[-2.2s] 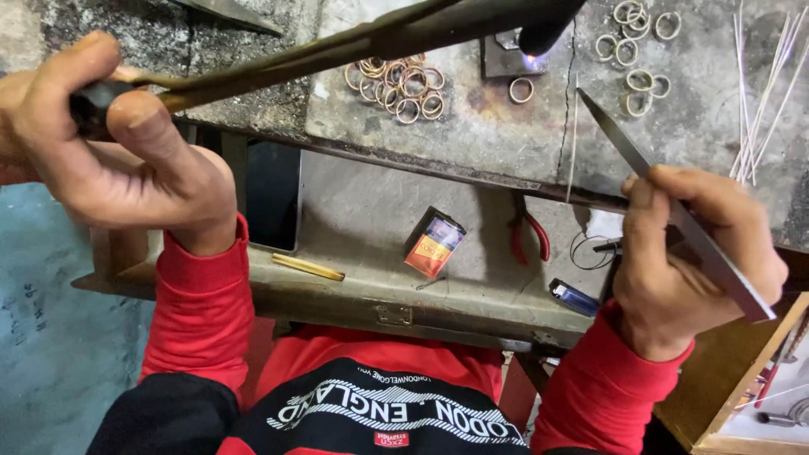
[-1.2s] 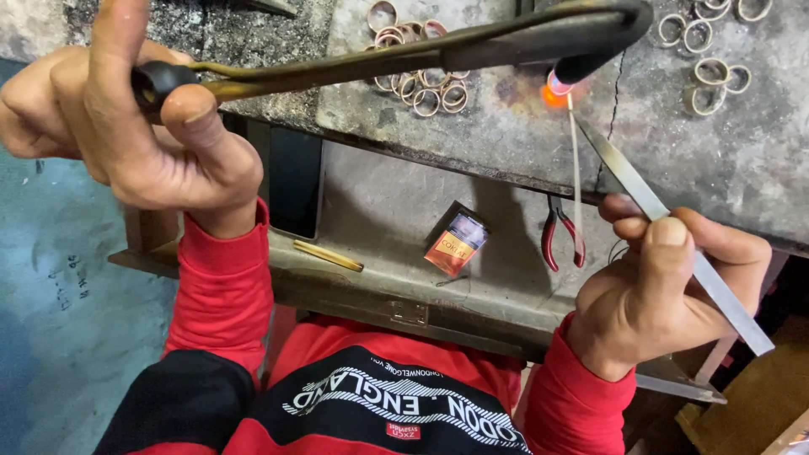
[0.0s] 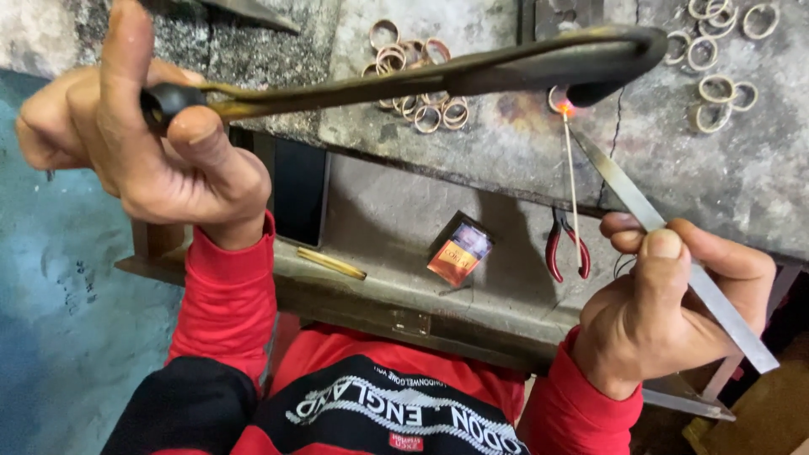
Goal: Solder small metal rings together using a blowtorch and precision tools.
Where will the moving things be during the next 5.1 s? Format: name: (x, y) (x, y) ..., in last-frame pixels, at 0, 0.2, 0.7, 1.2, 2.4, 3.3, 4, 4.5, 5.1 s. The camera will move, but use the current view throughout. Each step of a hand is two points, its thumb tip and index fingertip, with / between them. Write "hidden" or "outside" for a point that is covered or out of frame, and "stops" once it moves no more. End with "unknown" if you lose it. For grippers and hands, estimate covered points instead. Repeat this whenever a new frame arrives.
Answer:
brass blowtorch with black nozzle: (404, 82) (406, 81) (408, 81) (403, 78) (349, 51) (384, 63) (387, 82) (383, 90) (316, 47)
long steel tweezers: (674, 248) (675, 245) (681, 246) hidden (627, 265) (671, 249) (626, 258) (609, 250) (760, 295)
thin silver solder rod: (573, 190) (574, 192) (583, 190) hidden (713, 186) stops
small copper-toned ring: (561, 100) (561, 100) (561, 100) (561, 100) (561, 100) (563, 105) (563, 105) (555, 107) (549, 120)
left hand: (190, 130)/(131, 18) (186, 127)/(135, 14) (189, 131)/(135, 18) (180, 139)/(114, 28) (143, 130)/(84, 26) (174, 130)/(126, 34) (169, 137)/(127, 37) (159, 148)/(109, 41) (89, 142)/(119, 113)

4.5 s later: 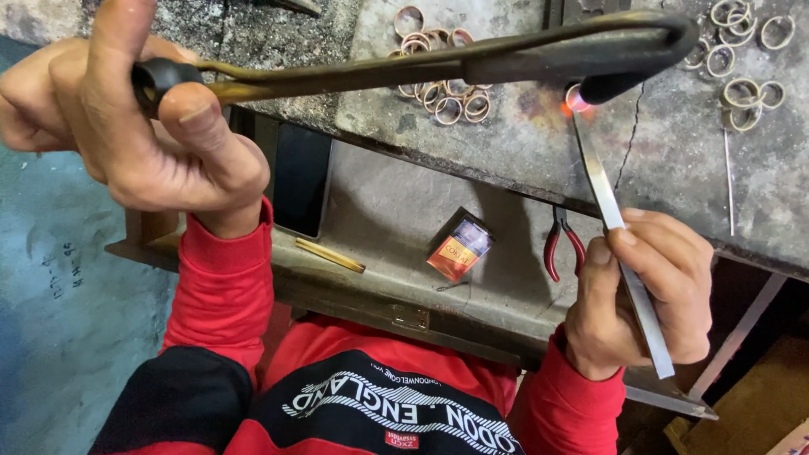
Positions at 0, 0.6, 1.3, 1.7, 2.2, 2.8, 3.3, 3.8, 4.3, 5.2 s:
brass blowtorch with black nozzle: (415, 70) (345, 23) (412, 60) (415, 56) (413, 53) (425, 78) (425, 83) (425, 82) (428, 83) (412, 60)
long steel tweezers: (619, 243) (760, 289) (719, 278) (725, 269) (706, 257) (677, 244) (676, 247) (679, 246) (676, 243) (681, 272)
thin silver solder rod: (729, 182) (729, 182) (642, 158) (603, 147) (568, 190) (536, 189) (535, 189) (535, 189) (535, 186) (693, 150)
left hand: (187, 114)/outside (116, 103)/(137, 79) (197, 104)/(161, 11) (213, 103)/(181, 16) (183, 110)/(149, 16) (214, 119)/(177, 6) (218, 116)/(173, 1) (216, 115)/(173, 6) (219, 114)/(178, 5) (201, 110)/(150, 15)
right hand: (603, 236)/(619, 242) (759, 288)/(785, 286) (727, 286)/(745, 285) (736, 275)/(750, 272) (708, 256)/(719, 262) (678, 242)/(683, 252) (676, 242)/(682, 249) (677, 242)/(683, 249) (679, 238)/(686, 243) (685, 262)/(705, 255)

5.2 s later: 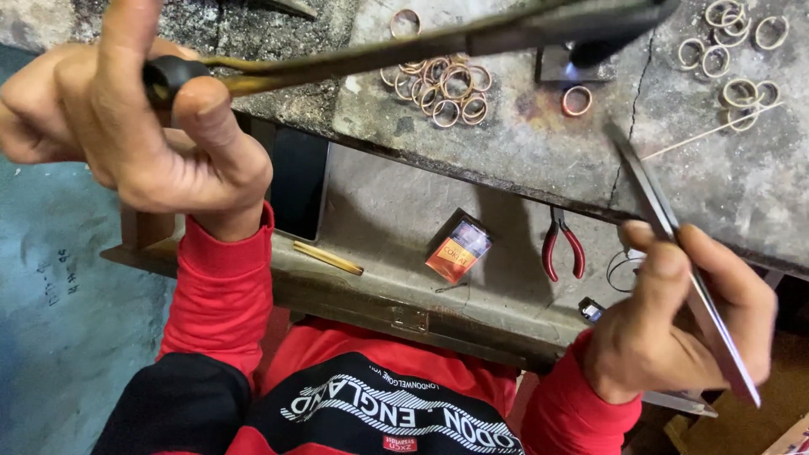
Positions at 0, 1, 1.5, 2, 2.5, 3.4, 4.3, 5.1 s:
brass blowtorch with black nozzle: (411, 49) (375, 33) (396, 43) (444, 114) (445, 113) (402, 65) (360, 30) (440, 114)
long steel tweezers: (683, 263) (662, 235) stops
small copper-toned ring: (576, 101) (584, 123) (584, 128) (584, 138) (584, 137) (579, 130) (579, 130) (579, 137)
left hand: (197, 100)/(144, 4) (161, 79)/outside (186, 85)/outside (198, 148)/(147, 24) (198, 155)/(141, 24) (166, 143)/(99, 25) (146, 112)/(84, 9) (196, 150)/(142, 20)
right hand: (686, 252)/(706, 245) (675, 234)/(678, 233) (670, 229)/(671, 231) (675, 228)/(666, 235) stops

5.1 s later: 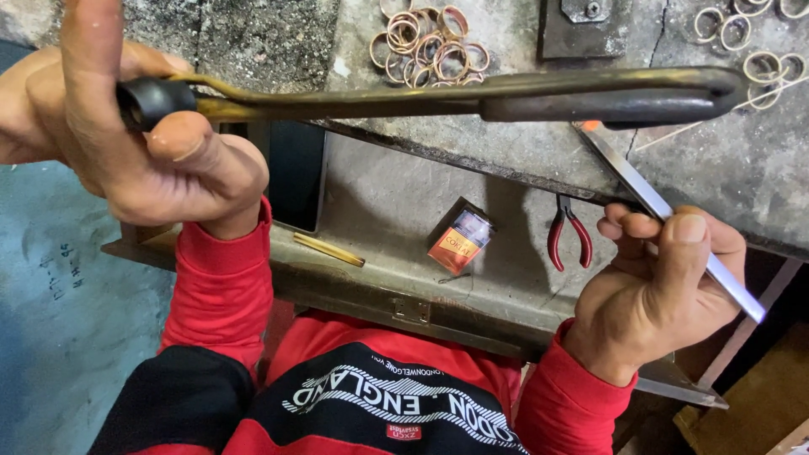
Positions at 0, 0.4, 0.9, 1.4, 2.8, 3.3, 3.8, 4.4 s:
brass blowtorch with black nozzle: (432, 102) (354, 15) (346, 13) (349, 16) (430, 71) (447, 152) (444, 140) (440, 139)
long steel tweezers: (674, 224) (680, 235) (630, 230) (628, 235) (651, 238) stops
small copper-toned ring: (587, 124) (602, 108) (588, 92) (584, 103) (584, 101) (598, 90) (591, 94) (590, 97)
left hand: (169, 147)/(101, 6) (127, 104)/outside (107, 86)/outside (110, 89)/outside (233, 102)/outside (195, 210)/(78, 89) (204, 193)/(98, 63) (201, 199)/(97, 63)
right hand: (692, 218)/(680, 223) (691, 235)/(696, 233) (619, 238)/(634, 239) (615, 243)/(631, 250) (646, 232)/(669, 231) (651, 227)/(671, 229) (646, 228)/(670, 228) (640, 229)/(661, 231)

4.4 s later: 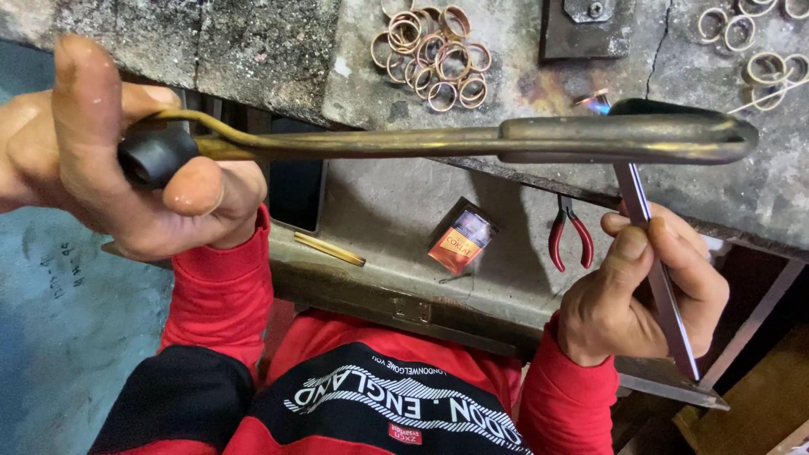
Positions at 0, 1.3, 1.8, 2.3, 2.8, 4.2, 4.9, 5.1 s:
brass blowtorch with black nozzle: (439, 142) (440, 141) (440, 141) (439, 133) (358, 27) (407, 68) outside (162, 9)
long steel tweezers: (651, 240) (651, 239) (651, 239) (651, 240) (682, 254) (673, 247) (607, 250) (567, 243)
small copper-toned ring: (590, 99) (591, 96) (589, 97) (592, 96) (596, 110) (458, 122) stops
left hand: (197, 201)/(90, 65) (199, 199)/(90, 64) (207, 200)/(95, 63) (169, 199)/(53, 63) (113, 124)/(31, 6) (141, 120)/(123, 12) (59, 99)/outside (59, 70)/outside
right hand: (640, 232)/(661, 234) (644, 231)/(667, 233) (645, 231)/(668, 233) (643, 232)/(667, 234) (673, 243)/(698, 242) (668, 238)/(692, 236) (599, 246)/(620, 242) (560, 245)/(584, 241)

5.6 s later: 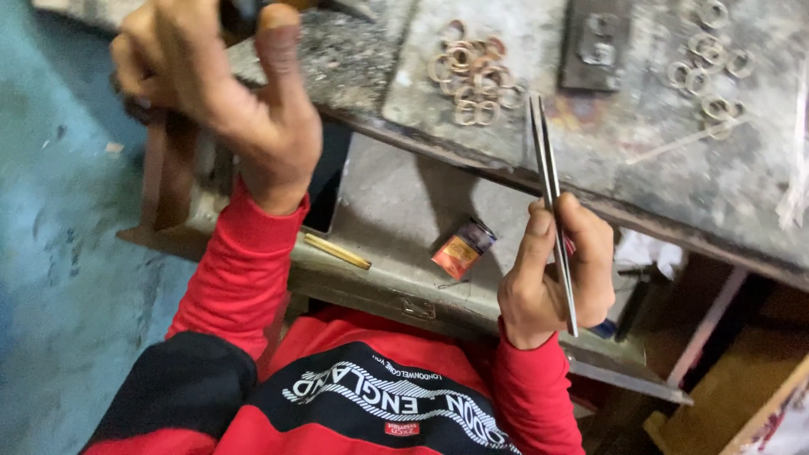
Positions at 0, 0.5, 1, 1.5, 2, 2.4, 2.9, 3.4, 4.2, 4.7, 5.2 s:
brass blowtorch with black nozzle: (259, 10) outside (406, 19) (455, 72) (458, 70) (455, 68) (466, 85) (452, 81) (442, 57) (449, 76) (444, 72)
long steel tweezers: (555, 215) (742, 199) (679, 242) (650, 236) (630, 232) (622, 231) (615, 239) (617, 234) (591, 232) stops
small pale metal ring: (696, 81) (696, 81) (596, 124) (567, 114) (561, 110) stops
left hand: (273, 27)/outside (263, 37)/outside (283, 62)/(254, 7) (302, 82)/outside (293, 84)/outside (282, 91)/outside (290, 105)/outside (279, 98)/outside (255, 82)/outside (286, 91)/outside (268, 91)/outside
right hand: (553, 217)/(570, 207) (746, 177)/(751, 174) (669, 205)/(677, 206) (647, 225)/(666, 222) (622, 214)/(637, 223) (617, 218)/(633, 223) (615, 232)/(631, 237) (613, 233)/(629, 233) (581, 224)/(590, 228) stops

